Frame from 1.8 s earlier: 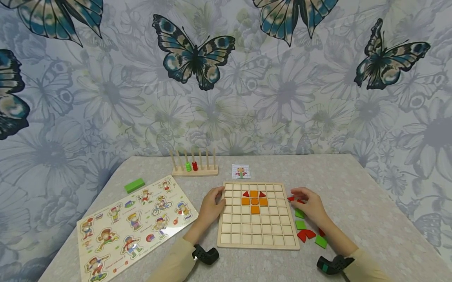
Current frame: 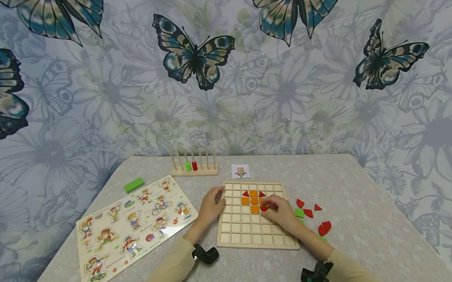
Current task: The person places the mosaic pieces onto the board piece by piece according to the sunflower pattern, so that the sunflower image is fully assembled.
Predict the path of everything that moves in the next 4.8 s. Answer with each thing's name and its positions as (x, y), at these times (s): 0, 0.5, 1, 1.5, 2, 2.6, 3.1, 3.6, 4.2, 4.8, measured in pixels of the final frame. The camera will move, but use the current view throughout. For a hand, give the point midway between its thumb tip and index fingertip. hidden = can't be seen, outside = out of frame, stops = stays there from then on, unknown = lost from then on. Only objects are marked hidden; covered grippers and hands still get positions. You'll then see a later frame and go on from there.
red triangle mosaic piece: (318, 208) (318, 208) (318, 208) (318, 208) (317, 207) (316, 207) (311, 206) (310, 206) (292, 201) (258, 206)
right hand: (254, 208) (254, 208) (261, 205) (279, 202) (299, 203) (307, 203) (306, 204) (305, 204) (286, 200) (252, 204)

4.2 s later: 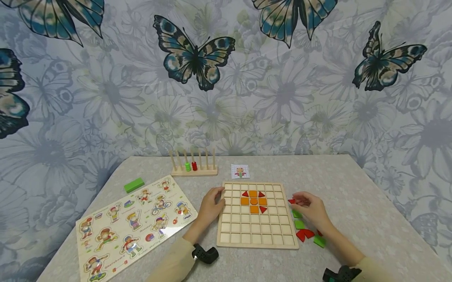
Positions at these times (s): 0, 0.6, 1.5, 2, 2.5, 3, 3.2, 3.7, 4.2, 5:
red triangle mosaic piece: (292, 201) (258, 206) (247, 208) stops
right hand: (285, 200) (252, 205) (239, 208) (240, 208) (240, 208) (241, 206) (242, 204) (257, 202) (283, 204) (290, 209)

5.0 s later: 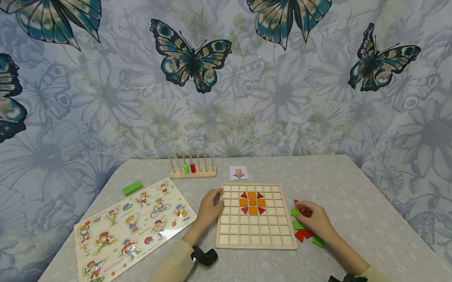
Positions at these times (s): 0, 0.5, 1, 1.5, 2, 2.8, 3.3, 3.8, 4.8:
green square mosaic piece: (295, 212) (283, 212) (262, 216) (254, 220) stops
right hand: (289, 210) (277, 210) (255, 215) (248, 218) (248, 218) (263, 214) (286, 217) (292, 221) (292, 219)

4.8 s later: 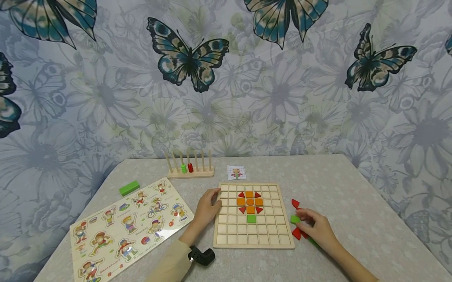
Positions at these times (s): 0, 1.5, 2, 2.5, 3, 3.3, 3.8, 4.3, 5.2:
green square mosaic piece: (295, 220) (254, 227) stops
green square mosaic piece: (316, 241) (316, 241) (316, 241) (316, 241) (316, 241) (316, 240) (317, 238) (317, 240) (283, 234)
right hand: (289, 218) (247, 226) (247, 226) (249, 225) (263, 224) (276, 224) (296, 230) (302, 234) (271, 231)

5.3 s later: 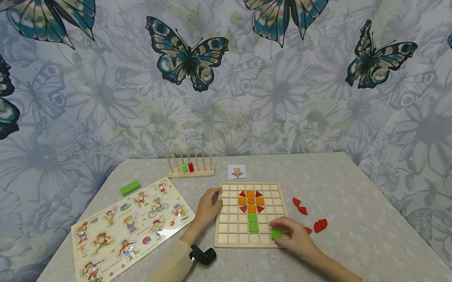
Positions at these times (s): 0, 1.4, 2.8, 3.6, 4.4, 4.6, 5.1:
green square mosaic piece: (276, 233) (254, 237) stops
red quarter-circle mosaic piece: (296, 201) (296, 201) (292, 204) (291, 202) (267, 216) (264, 218) (263, 219)
right hand: (265, 231) (250, 227) (285, 202) (285, 202) (261, 215) stops

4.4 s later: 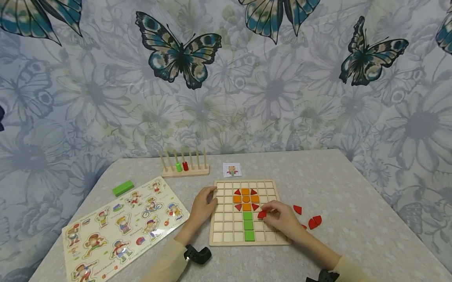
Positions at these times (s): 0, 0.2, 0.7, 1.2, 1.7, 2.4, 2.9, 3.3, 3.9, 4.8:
right hand: (256, 213) (253, 216) (253, 215) (252, 216) (252, 216) (253, 215) (276, 206) (290, 208) stops

